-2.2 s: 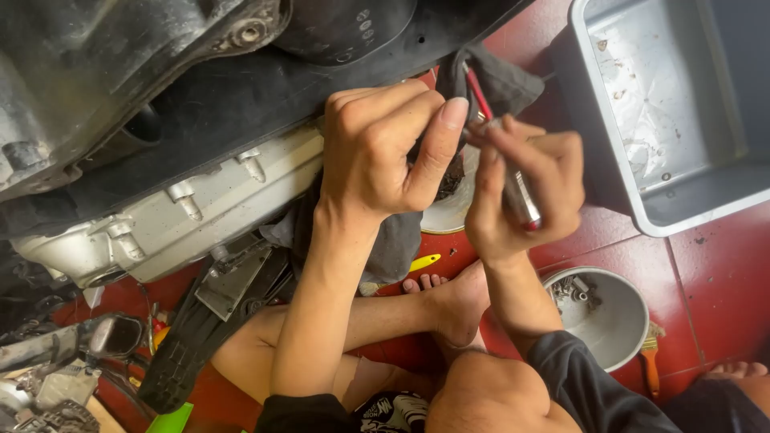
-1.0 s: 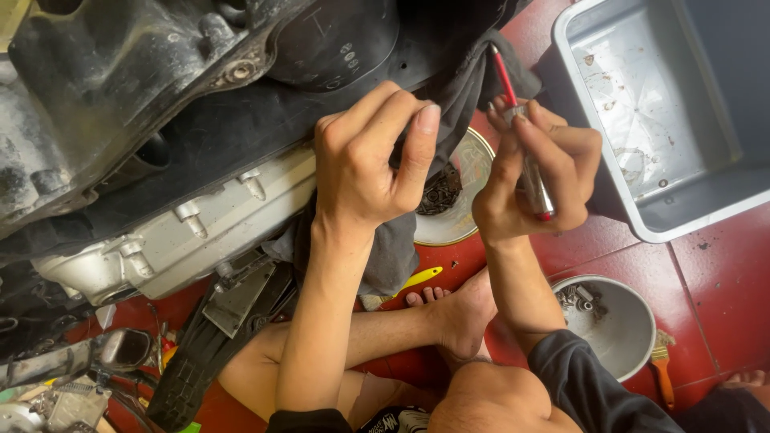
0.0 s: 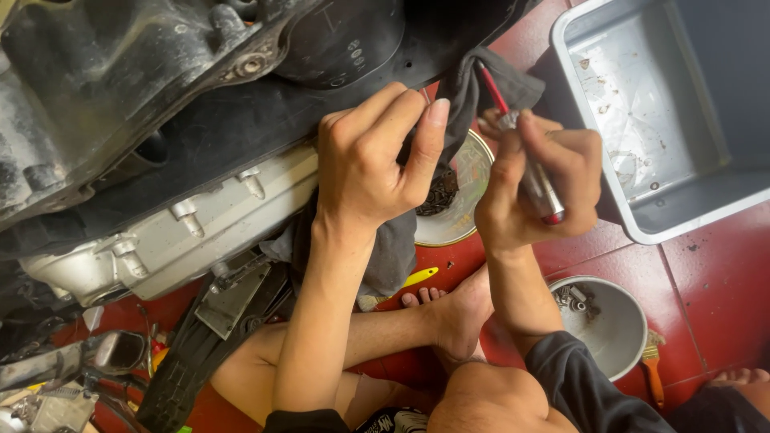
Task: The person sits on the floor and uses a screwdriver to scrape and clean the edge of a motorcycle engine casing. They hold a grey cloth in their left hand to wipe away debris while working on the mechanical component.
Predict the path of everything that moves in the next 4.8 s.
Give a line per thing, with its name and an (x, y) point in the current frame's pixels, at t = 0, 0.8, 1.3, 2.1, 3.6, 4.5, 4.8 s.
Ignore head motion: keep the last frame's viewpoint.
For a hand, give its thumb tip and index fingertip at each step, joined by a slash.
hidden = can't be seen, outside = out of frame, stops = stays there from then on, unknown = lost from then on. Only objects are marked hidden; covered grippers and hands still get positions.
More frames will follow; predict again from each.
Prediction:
red and clear screwdriver: (517, 142) (530, 141) (499, 153) (525, 146) (475, 118) (525, 126) (502, 186)
grey cloth: (419, 168) (430, 171) (425, 183) (425, 187) (392, 189) (383, 236) (389, 262)
left hand: (435, 103)/(422, 127) (439, 105)/(432, 117) (448, 98)/(421, 140) (452, 94)/(420, 149) (404, 148)/(399, 135) (385, 182)/(386, 144) (414, 200)/(391, 171)
right hand: (512, 129)/(523, 123) (530, 128)/(536, 122) (490, 141)/(498, 137) (522, 127)/(531, 122) (453, 120)/(451, 114) (485, 115)/(472, 100) (497, 141)/(448, 132)

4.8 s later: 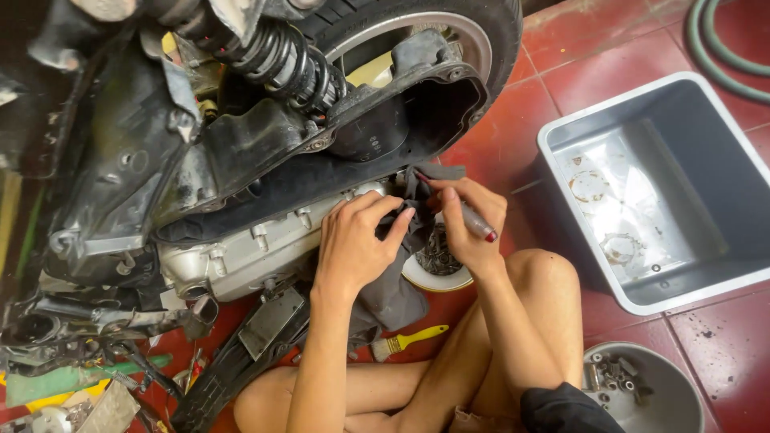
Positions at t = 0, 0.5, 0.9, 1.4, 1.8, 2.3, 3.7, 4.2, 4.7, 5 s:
red and clear screwdriver: (456, 206) (472, 201) (487, 190) (453, 201) (471, 188) (433, 208) (445, 206) (468, 195) (448, 212) (476, 209)
grey cloth: (401, 247) (407, 240) (410, 230) (400, 239) (401, 237) (392, 245) (398, 240) (398, 238) (397, 241) (407, 234)
left hand: (413, 211)/(404, 203) (405, 218)/(410, 217) (390, 216)/(406, 211) (383, 216)/(403, 214) (379, 216)/(400, 213) (379, 218)/(397, 218) (368, 207)/(392, 217) stops
right hand: (450, 183)/(430, 181) (470, 177)/(447, 180) (485, 165)/(458, 174) (445, 178)/(424, 187) (460, 165)/(442, 177) (422, 186)/(404, 198) (437, 187)/(417, 197) (467, 172)/(442, 186) (441, 188)/(420, 199) (477, 184)/(455, 185)

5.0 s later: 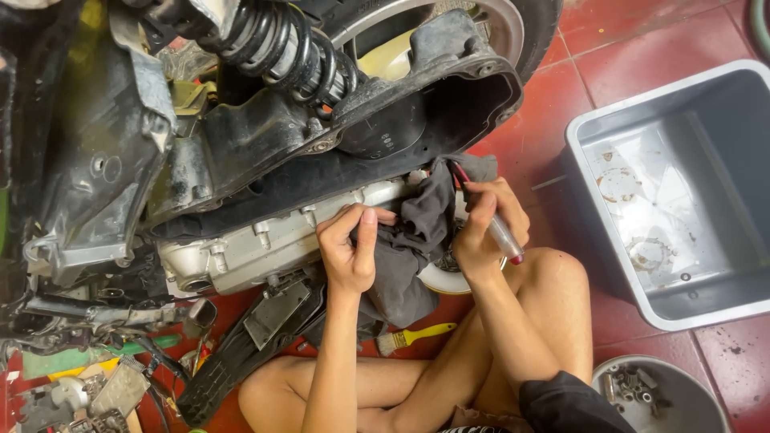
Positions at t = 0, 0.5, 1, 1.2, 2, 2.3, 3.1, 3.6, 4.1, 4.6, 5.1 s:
red and clear screwdriver: (486, 212) (488, 204) (515, 193) (518, 193) (542, 183) (543, 190) (540, 198) (520, 202) (494, 213) (493, 215) (487, 212)
grey cloth: (411, 237) (426, 223) (440, 213) (440, 210) (447, 205) (449, 205) (446, 212) (442, 220) (449, 226) stops
left hand: (368, 210)/(394, 220) (371, 207)/(393, 218) (366, 211)/(387, 221) (367, 213)/(387, 221) (372, 224)/(386, 217) (373, 224)/(389, 219) (374, 230)/(386, 220) (377, 225)/(392, 220) (431, 241)/(432, 224) (425, 237)/(431, 226) (417, 233)/(428, 220)
right hand: (489, 186)/(465, 185) (485, 195)/(475, 176) (505, 183)/(498, 164) (506, 184)/(501, 163) (529, 173)/(520, 152) (528, 174)/(510, 167) (518, 187)/(513, 172) (522, 189)/(493, 184) (498, 203)/(471, 198) (495, 202)/(469, 196) (484, 203)/(465, 193)

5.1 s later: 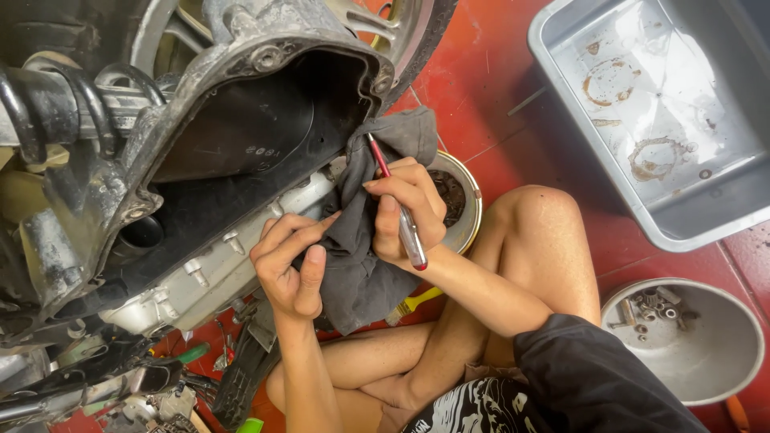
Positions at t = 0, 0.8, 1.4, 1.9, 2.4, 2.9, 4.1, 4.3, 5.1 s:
red and clear screwdriver: (396, 202) (399, 204) (394, 211) (398, 207) (418, 197) (405, 203) (395, 214) (380, 222) (378, 224)
grey cloth: (355, 229) (352, 228) (344, 232) (345, 230) (350, 234) (349, 231) (346, 245) (342, 248) (334, 255)
left hand: (322, 244)/(344, 218) (311, 242)/(335, 211) (307, 243)/(336, 210) (306, 242)/(335, 210) (320, 242)/(333, 245) (319, 244)/(328, 243) (305, 241)/(331, 251) stops
right hand: (387, 194)/(368, 183) (383, 189)/(368, 178) (380, 192)/(366, 184) (387, 187)/(371, 185) (417, 176)/(391, 187) (403, 186)/(367, 167) (367, 188)/(362, 172) (350, 199)/(342, 185) (343, 198)/(335, 189)

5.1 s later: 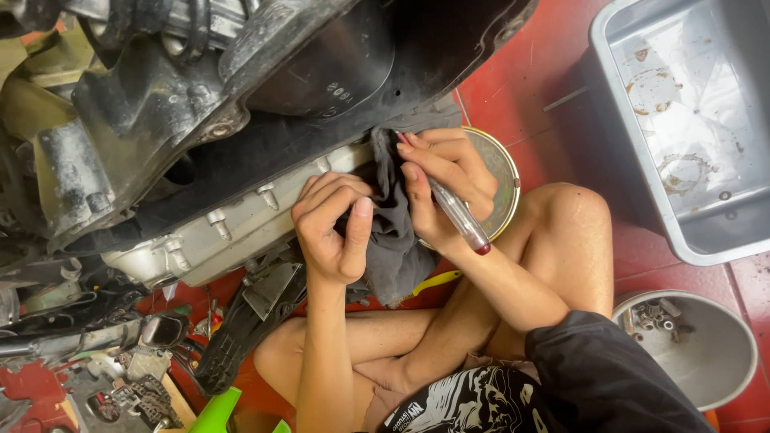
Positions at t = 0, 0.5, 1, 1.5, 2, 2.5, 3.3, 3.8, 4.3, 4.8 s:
red and clear screwdriver: (440, 191) (434, 191) (465, 182) (498, 167) (475, 177) (486, 169) (501, 164) (504, 166) (511, 166) (519, 160)
grey cloth: (389, 219) (387, 219) (394, 208) (409, 191) (406, 193) (410, 189) stops
left hand: (368, 195)/(377, 219) (360, 191)/(376, 217) (353, 190)/(372, 212) (355, 193)/(378, 192) (357, 193)/(378, 192) (366, 203)/(375, 184) (364, 205)/(370, 178) (363, 206)/(375, 184) (360, 207)/(371, 182) (361, 204)/(367, 180)
right hand: (407, 159)/(398, 148) (401, 162)/(395, 155) (437, 140)/(428, 131) (457, 130)/(461, 115) (442, 131)/(441, 124) (451, 121)/(458, 114) (461, 114)/(468, 106) (457, 129)/(462, 124) (460, 124)/(471, 115) (468, 114)/(480, 107)

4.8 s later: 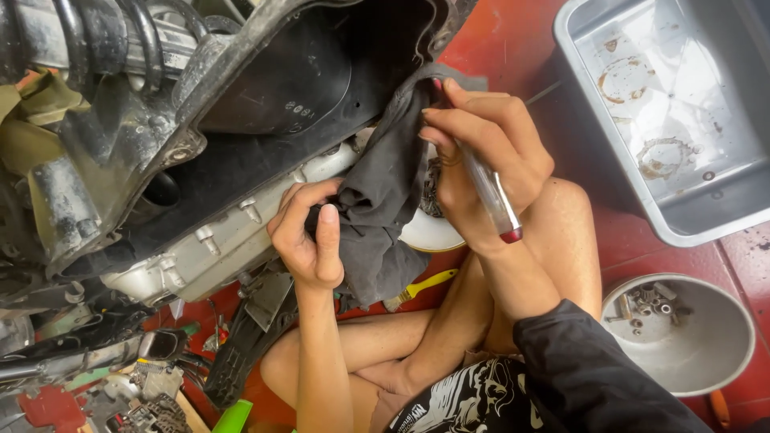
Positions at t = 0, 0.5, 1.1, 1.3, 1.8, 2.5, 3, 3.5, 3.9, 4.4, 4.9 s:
red and clear screwdriver: (473, 160) (452, 170) (463, 168) (437, 183) (459, 169) (451, 176) (457, 170) (468, 194) (508, 164) (451, 180) (450, 181)
grey cloth: (381, 191) (382, 197) (382, 197) (378, 208) (376, 195) (378, 198) (374, 201) (378, 210) (388, 214) (381, 217) (378, 218)
left hand: (335, 212)/(341, 190) (339, 210)/(349, 192) (340, 214)/(346, 195) (341, 216)/(352, 204) (336, 214)/(343, 197) (339, 213)/(348, 201) (336, 210)/(346, 202) (341, 219)/(354, 184) (352, 222)/(369, 212) stops
right hand: (422, 121)/(431, 114) (410, 132)/(421, 127) (426, 129)/(426, 124) (398, 151)/(399, 148) (419, 132)/(423, 125) (427, 143)/(416, 138) (423, 136)/(422, 133) (408, 187)/(416, 186) (483, 147)/(465, 139) (432, 148)/(430, 146) (428, 155)/(429, 149)

